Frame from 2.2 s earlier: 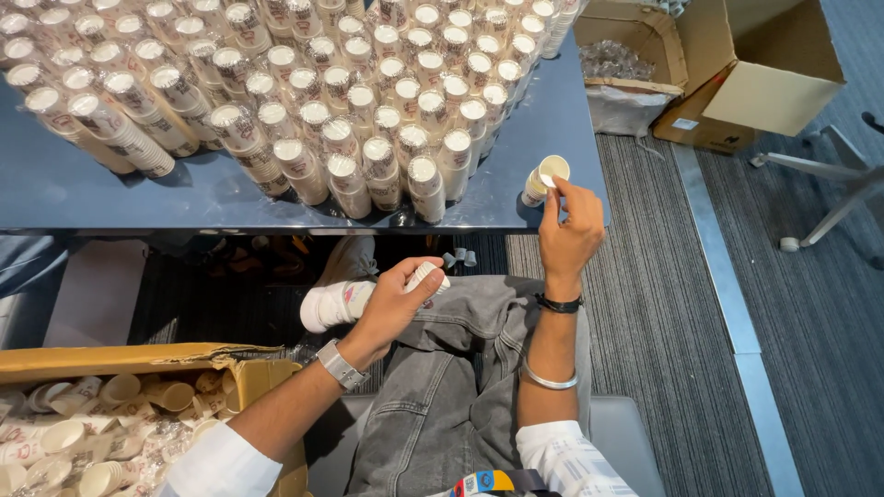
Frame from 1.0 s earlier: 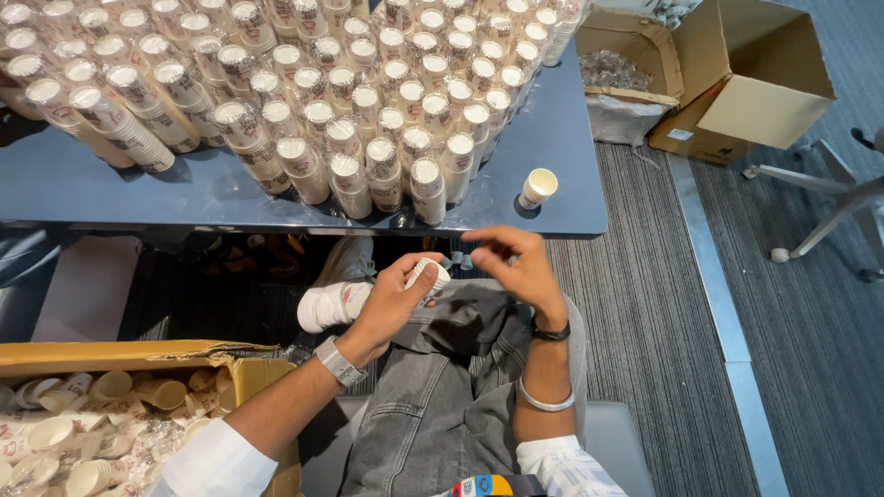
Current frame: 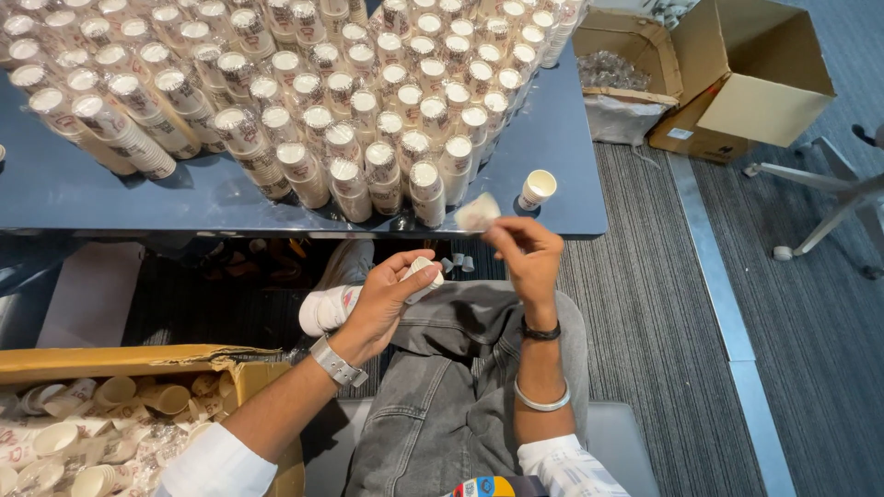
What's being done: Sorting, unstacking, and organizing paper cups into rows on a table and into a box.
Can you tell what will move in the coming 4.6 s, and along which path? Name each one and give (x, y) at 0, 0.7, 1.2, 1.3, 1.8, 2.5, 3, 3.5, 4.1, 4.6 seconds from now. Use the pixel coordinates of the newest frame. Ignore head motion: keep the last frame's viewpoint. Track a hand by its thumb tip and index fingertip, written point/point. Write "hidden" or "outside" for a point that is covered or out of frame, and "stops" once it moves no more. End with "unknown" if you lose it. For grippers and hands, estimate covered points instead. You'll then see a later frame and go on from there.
white paper cup: (478, 213) (540, 189) (538, 191) (538, 191) (538, 191) (538, 191) hidden hidden hidden hidden
white paper cup: hidden hidden hidden hidden hidden (561, 180) (540, 192) (532, 196) (532, 196) hidden
left hand: (430, 269)/(433, 255) (437, 279)/(442, 262) (428, 270)/(432, 255) (426, 268)/(429, 254) (431, 275)/(429, 254) (436, 279)/(435, 259) (432, 274)/(430, 255) (410, 258)/(421, 250) (416, 263)/(419, 249) (421, 265)/(423, 253)
right hand: (495, 233)/(495, 224) (549, 203)/(545, 191) (451, 276)/(447, 266) (443, 283)/(438, 276) (448, 288)/(442, 281) (560, 197)/(564, 189) (549, 208)/(549, 194) (444, 271)/(439, 257) (557, 203)/(560, 195) (557, 199)/(558, 189)

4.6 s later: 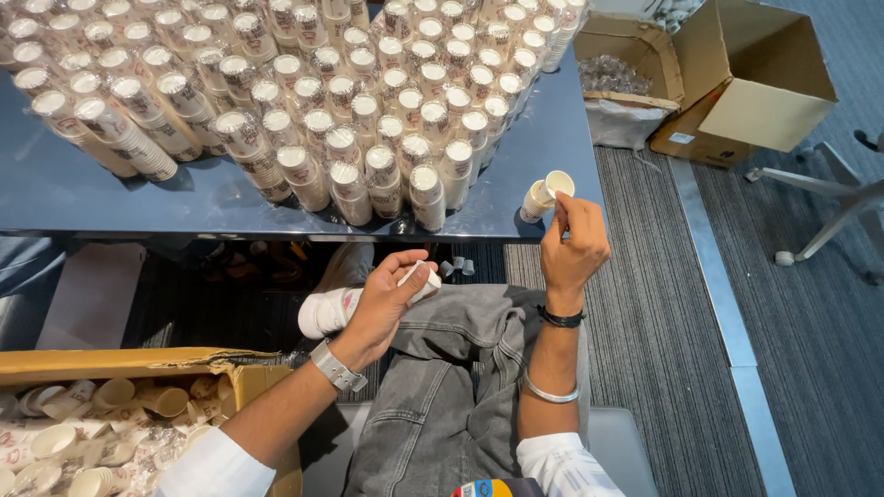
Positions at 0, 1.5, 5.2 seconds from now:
left hand: (423, 267)/(426, 255) (420, 260)/(433, 261) (132, 365)/(111, 314)
right hand: (560, 202)/(561, 192) (569, 193)/(569, 183) (412, 275)/(443, 233)

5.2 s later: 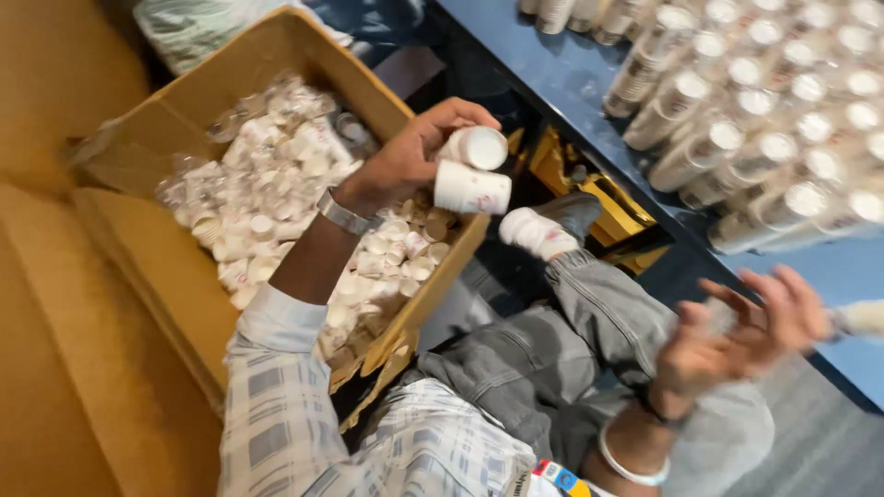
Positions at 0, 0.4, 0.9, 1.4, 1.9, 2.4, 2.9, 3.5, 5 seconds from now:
stack of printed paper cups: (472, 171) (732, 297) (732, 301) (691, 292) (698, 275) (700, 275) (664, 283) (702, 277) (703, 294)
left hand: (469, 168)/(488, 121) (728, 276)/(754, 275) (715, 290)/(721, 277) (712, 271)/(689, 257) (691, 203)/(721, 234) (710, 222)/(727, 268) (704, 218)/(691, 270) (718, 289)/(710, 283) (725, 299)/(712, 305)
right hand: (706, 296)/(786, 292) (692, 308)/(772, 293) (722, 329)/(769, 301) (670, 310)/(698, 279) (694, 303)/(697, 268) (713, 306)/(708, 261) (626, 298)/(706, 268) (732, 303)/(738, 288) outside

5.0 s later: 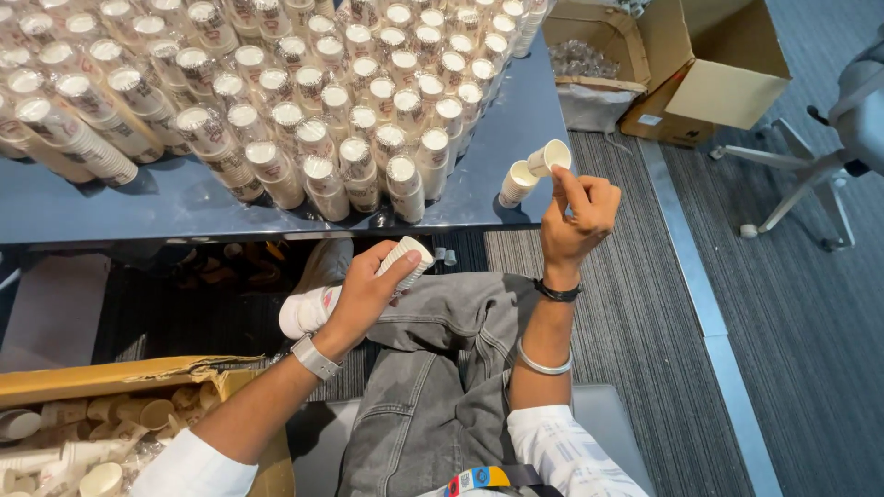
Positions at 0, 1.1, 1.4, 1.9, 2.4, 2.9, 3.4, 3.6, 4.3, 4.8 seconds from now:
white paper cup: (550, 157) (520, 174) (520, 174) (520, 174) hidden hidden hidden hidden hidden hidden
white paper cup: hidden hidden hidden (567, 158) (528, 169) (519, 172) (519, 172) (519, 172) hidden hidden
white paper cup: hidden hidden hidden hidden hidden hidden hidden hidden (541, 158) (524, 168)
left hand: (415, 256)/(420, 262) (403, 250)/(412, 257) (407, 256)/(413, 260) (410, 254)/(419, 260) (407, 252)/(417, 260) (406, 250)/(416, 260) (396, 245)/(415, 256) (400, 249)/(417, 257) (411, 255)/(423, 261) (411, 253)/(423, 260)
right hand: (553, 174)/(556, 165) (438, 262)/(434, 247) (427, 267)/(423, 256) (565, 177)/(569, 171) (549, 181)/(550, 170) (499, 194)/(523, 158) (427, 257)/(422, 244) (429, 253)/(426, 247) (546, 175)/(549, 170) (501, 182)/(535, 145)

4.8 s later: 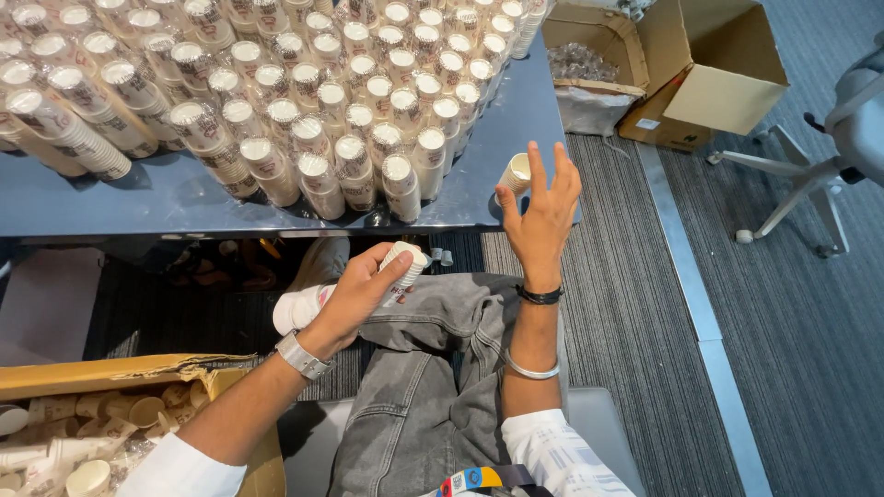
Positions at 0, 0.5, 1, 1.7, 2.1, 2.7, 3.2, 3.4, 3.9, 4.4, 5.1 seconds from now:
white paper cup: hidden hidden (419, 251) (548, 156) (521, 170) (521, 170) (521, 170) (521, 170) hidden hidden hidden
white paper cup: hidden hidden hidden hidden hidden hidden hidden (430, 228) (534, 158) (523, 168) (523, 168)
left hand: (408, 256)/(420, 263) (407, 258)/(420, 258) (411, 266)/(412, 251) (411, 264)/(412, 250) (412, 266)/(413, 252) (398, 253)/(407, 250) (395, 254)/(407, 251) (395, 254)/(407, 251) (401, 256)/(411, 256) (400, 255)/(412, 254) (392, 253)/(394, 243)
right hand: (498, 185)/(532, 148) (455, 251)/(455, 225) (436, 270)/(434, 264) (553, 175)/(555, 168) (518, 183)/(542, 154) (466, 232)/(460, 217) (419, 265)/(415, 260) (457, 234)/(455, 227) (535, 172)/(538, 166) (496, 186)/(524, 152) (415, 271)/(411, 261)

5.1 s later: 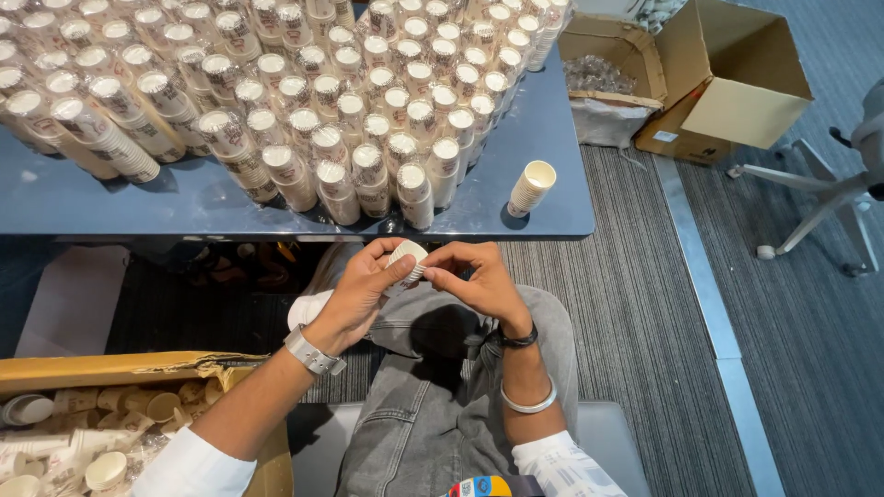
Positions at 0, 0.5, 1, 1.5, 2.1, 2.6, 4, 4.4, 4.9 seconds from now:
white paper cup: hidden (494, 196) (556, 165) (536, 177) (536, 177) hidden hidden hidden hidden
white paper cup: hidden hidden hidden hidden hidden (562, 157) (542, 171) (542, 171) hidden
white paper cup: hidden hidden hidden hidden hidden hidden hidden (571, 159) (542, 169)
right hand: (429, 275)/(425, 265) (504, 219)/(505, 211) (553, 181)/(559, 167) (513, 204)/(540, 171) (424, 269)/(421, 262) (560, 175)/(564, 167) (436, 260)/(432, 256) (576, 174)/(579, 167) (536, 176)/(559, 151)

